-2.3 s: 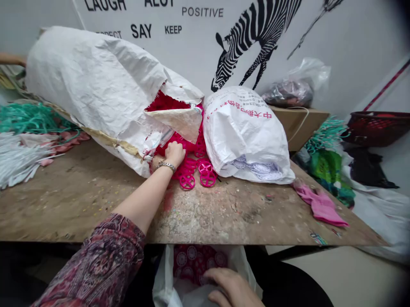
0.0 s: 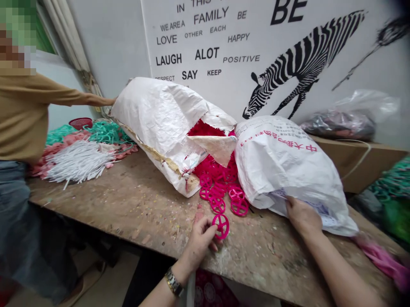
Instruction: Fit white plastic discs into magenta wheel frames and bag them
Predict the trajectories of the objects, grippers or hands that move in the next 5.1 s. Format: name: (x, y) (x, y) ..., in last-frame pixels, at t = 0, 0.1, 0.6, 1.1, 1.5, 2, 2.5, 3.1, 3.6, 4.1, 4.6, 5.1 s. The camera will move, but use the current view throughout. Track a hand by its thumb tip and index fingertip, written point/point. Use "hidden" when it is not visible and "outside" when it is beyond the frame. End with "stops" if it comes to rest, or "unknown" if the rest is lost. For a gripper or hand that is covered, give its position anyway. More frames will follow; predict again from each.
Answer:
magenta wheel frame: (220, 227) (220, 227) (220, 225) (229, 237) (232, 240) (238, 248) (239, 250) (242, 260) (241, 256) (244, 264) outside hidden
white plastic disc: hidden (283, 199) (265, 238) (249, 250) (260, 254) (249, 256) (240, 258) (243, 271) (241, 263) (245, 270) outside hidden
left hand: (221, 223)/(217, 229) (220, 223)/(216, 229) (221, 224)/(215, 227) (227, 238)/(222, 239) (224, 249)/(231, 245) (236, 270)/(233, 233) (237, 259)/(240, 245) (238, 260)/(242, 267) (240, 265)/(242, 245) (243, 284)/(244, 248) (235, 244)/(234, 225) (225, 214)/(217, 204)
right hand: (285, 200)/(283, 198) (289, 205)/(285, 201) (278, 243)/(268, 231) (251, 249)/(254, 239) (265, 255)/(262, 251) (253, 253)/(256, 256) (245, 257)/(245, 241) (247, 262)/(244, 265) (244, 260)/(244, 254) (243, 273)/(243, 262) outside/(246, 298) (257, 300)/(247, 286)

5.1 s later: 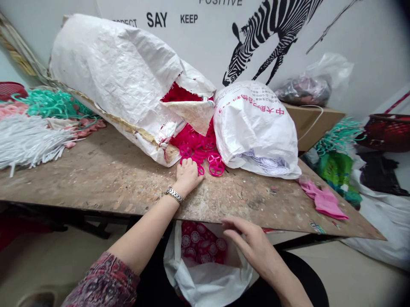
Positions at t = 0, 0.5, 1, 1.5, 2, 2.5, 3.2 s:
magenta wheel frame: (199, 171) (212, 199) (205, 192) stops
left hand: (203, 176)/(196, 169) (216, 211)/(214, 186) (209, 193)/(206, 185) stops
right hand: (226, 229)/(219, 223) (214, 191)/(212, 191) (241, 167)/(238, 166) (236, 156)/(237, 154) (238, 156)/(239, 153) unknown

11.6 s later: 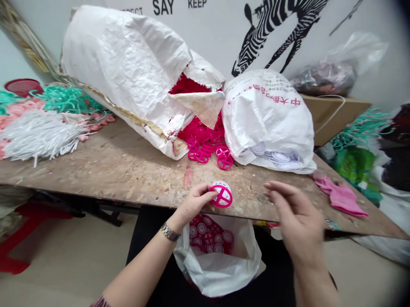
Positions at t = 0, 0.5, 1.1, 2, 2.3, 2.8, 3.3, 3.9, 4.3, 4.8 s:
magenta wheel frame: (220, 196) (225, 205) (216, 193) (232, 199) (229, 199) (230, 202) (232, 206) (230, 202) (228, 199) (228, 203)
white plastic disc: (221, 188) (225, 195) (242, 192) (241, 193) (237, 195) (231, 205) (232, 208) (230, 202) (228, 201) (228, 204)
left hand: (219, 193)/(217, 196) (224, 200)/(224, 202) (216, 188)/(215, 191) (228, 209)/(230, 190) (231, 203)/(233, 196) (229, 205)/(233, 202) (234, 210)/(235, 209) (232, 208)/(227, 189) (228, 204)/(225, 187) (226, 202)/(229, 195)
right hand: (269, 193)/(267, 182) (234, 194)/(231, 187) (248, 196)/(246, 198) (244, 195)/(243, 198) (240, 197)/(238, 202) (235, 206)/(238, 210) (236, 206)/(234, 204) (234, 203)/(233, 197) (230, 202)/(230, 197) (233, 200)/(230, 202)

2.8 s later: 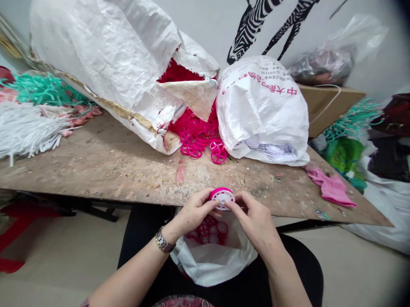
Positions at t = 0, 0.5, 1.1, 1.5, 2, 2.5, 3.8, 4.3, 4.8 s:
magenta wheel frame: (218, 156) (218, 156) (218, 156) (218, 156) (218, 156) (218, 156) (207, 170) (213, 185) (211, 182)
left hand: (221, 201)/(225, 197) (225, 206)/(227, 204) (223, 203)/(219, 184) (220, 199)/(217, 182) (217, 198)/(221, 190) (220, 202)/(226, 199) (199, 170)/(204, 176) (211, 181)/(212, 183) (209, 179)/(209, 180)
right hand: (227, 201)/(230, 205) (227, 201)/(226, 200) (226, 198)/(225, 192) (221, 198)/(222, 192) (224, 195)/(222, 197) (220, 201)/(220, 202) (217, 171)/(208, 170) (252, 142)/(250, 139) (250, 139)/(256, 135)

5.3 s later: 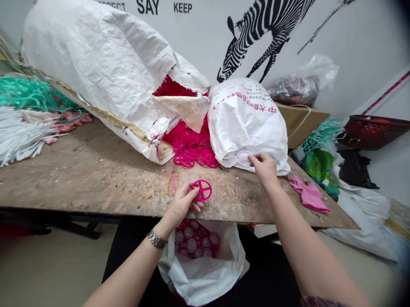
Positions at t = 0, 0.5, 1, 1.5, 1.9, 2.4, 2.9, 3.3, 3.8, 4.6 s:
magenta wheel frame: (201, 191) (203, 195) (209, 202) (211, 208) (210, 206) (212, 209) (211, 238) hidden hidden hidden
white plastic disc: hidden (210, 196) (209, 205) (212, 211) (210, 208) (212, 210) (211, 241) hidden hidden hidden
magenta wheel frame: hidden hidden hidden hidden hidden hidden hidden hidden (215, 191) (208, 196)
left hand: (201, 188)/(200, 187) (207, 196)/(207, 189) (207, 205)/(211, 199) (212, 206)/(214, 210) (210, 211)/(213, 198) (210, 215)/(212, 195) (207, 182)/(209, 172) (209, 165)/(210, 150) (215, 185)/(221, 187) (206, 191)/(207, 192)
right hand: (247, 154)/(248, 160) (215, 193)/(217, 197) (213, 201)/(210, 199) (215, 204)/(213, 207) (213, 209)/(211, 201) (212, 209)/(211, 205) (217, 227)/(213, 219) (219, 224)/(214, 221) (233, 199)/(231, 185) (238, 166)/(237, 167)

